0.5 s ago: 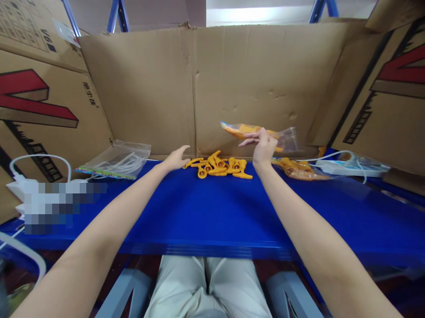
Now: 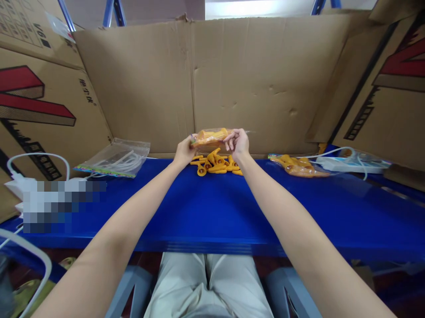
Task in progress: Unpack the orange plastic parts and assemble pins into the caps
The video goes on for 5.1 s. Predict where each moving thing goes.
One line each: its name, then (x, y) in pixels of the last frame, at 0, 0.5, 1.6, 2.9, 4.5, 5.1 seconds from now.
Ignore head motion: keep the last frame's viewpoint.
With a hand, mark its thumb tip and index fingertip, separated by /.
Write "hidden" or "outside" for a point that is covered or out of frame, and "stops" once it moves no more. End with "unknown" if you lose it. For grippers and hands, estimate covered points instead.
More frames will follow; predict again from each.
clear zip bag with colorful header: (214, 137) (209, 148) (215, 152) (214, 111) (213, 151) (211, 156)
left hand: (199, 145)/(200, 135) (201, 153)/(200, 152) (205, 154)/(197, 152) (190, 119)/(191, 126) (196, 145)/(198, 154) (192, 145)/(193, 152)
right hand: (235, 127)/(225, 138) (217, 142)/(217, 140) (230, 142)/(232, 147) (243, 118)/(234, 131) (231, 144)/(233, 149) (227, 147)/(233, 152)

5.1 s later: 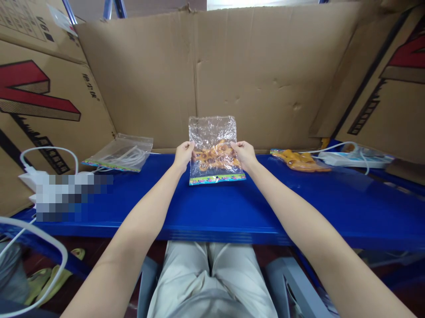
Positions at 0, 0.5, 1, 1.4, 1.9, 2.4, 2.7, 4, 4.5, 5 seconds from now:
clear zip bag with colorful header: (214, 150) (211, 145) (212, 144) (213, 144) (230, 133) (237, 128) (208, 120) hidden (119, 150) (122, 152)
left hand: (195, 139)/(196, 147) (190, 140)/(193, 145) (192, 137)/(194, 144) (189, 137)/(190, 142) (226, 167)/(234, 148) (217, 156)/(231, 149) (196, 145)/(207, 142) unknown
right hand: (229, 141)/(236, 146) (229, 143)/(231, 146) (231, 138)/(232, 145) (232, 137)/(233, 146) (252, 131)/(248, 141) (254, 132)/(251, 140) (254, 132)/(249, 139) (223, 166)/(226, 155) (224, 165)/(226, 155) (267, 147)/(263, 146)

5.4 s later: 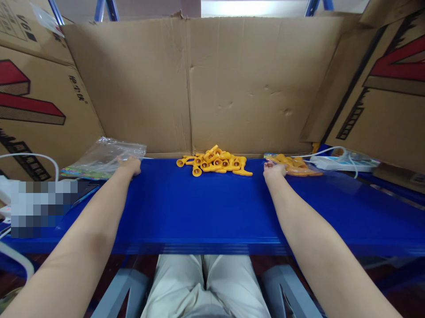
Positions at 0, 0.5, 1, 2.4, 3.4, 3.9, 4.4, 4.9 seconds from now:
clear zip bag with colorful header: (293, 165) (283, 153) (270, 137) (207, 142) (213, 92) (202, 138) (210, 146) (213, 152)
left hand: (135, 169)/(140, 169) (138, 169)/(141, 170) (155, 158)/(159, 155) (197, 143)/(197, 141) (180, 88)/(180, 91) (187, 141)/(185, 143) (190, 145)/(186, 154) (191, 143)/(188, 154)

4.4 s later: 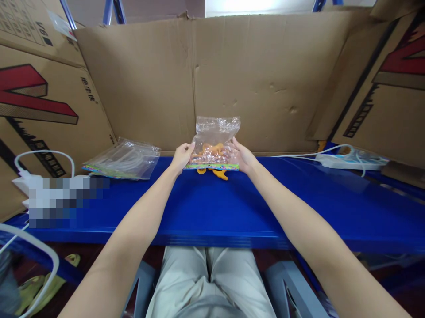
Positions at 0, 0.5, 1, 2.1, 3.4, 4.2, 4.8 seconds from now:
clear zip bag with colorful header: (215, 144) (219, 149) (217, 151) (212, 149) (224, 134) (214, 161) (217, 160)
left hand: (195, 143)/(192, 151) (197, 141)/(194, 151) (199, 141)/(197, 149) (193, 138)/(192, 146) (198, 141)/(199, 147) (197, 143)/(198, 148) (193, 144)/(193, 141)

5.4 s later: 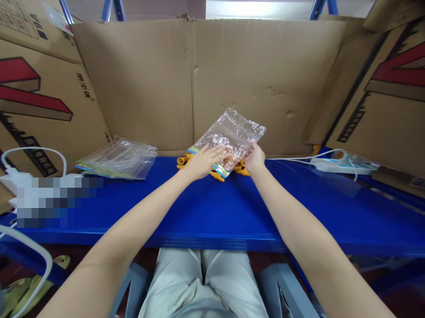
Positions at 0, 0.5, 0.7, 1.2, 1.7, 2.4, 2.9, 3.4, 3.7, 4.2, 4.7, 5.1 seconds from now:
clear zip bag with colorful header: (227, 142) (136, 138) (131, 144) (118, 157) (108, 151) (110, 155) (111, 157) stops
orange plastic pin part: hidden hidden hidden hidden hidden (220, 174) (216, 164) (210, 156) stops
left hand: (212, 163)/(230, 155) (144, 148)/(148, 150) unknown
right hand: (253, 139)/(249, 142) (224, 155)/(224, 155) (223, 160)/(222, 159) (222, 163)/(219, 163) (220, 169)/(217, 167) (227, 166)/(221, 165) (227, 162)/(221, 162) (221, 159)/(218, 159) (220, 157)/(219, 158) (215, 161)/(212, 159) (215, 157)/(212, 152) (217, 156)/(214, 151)

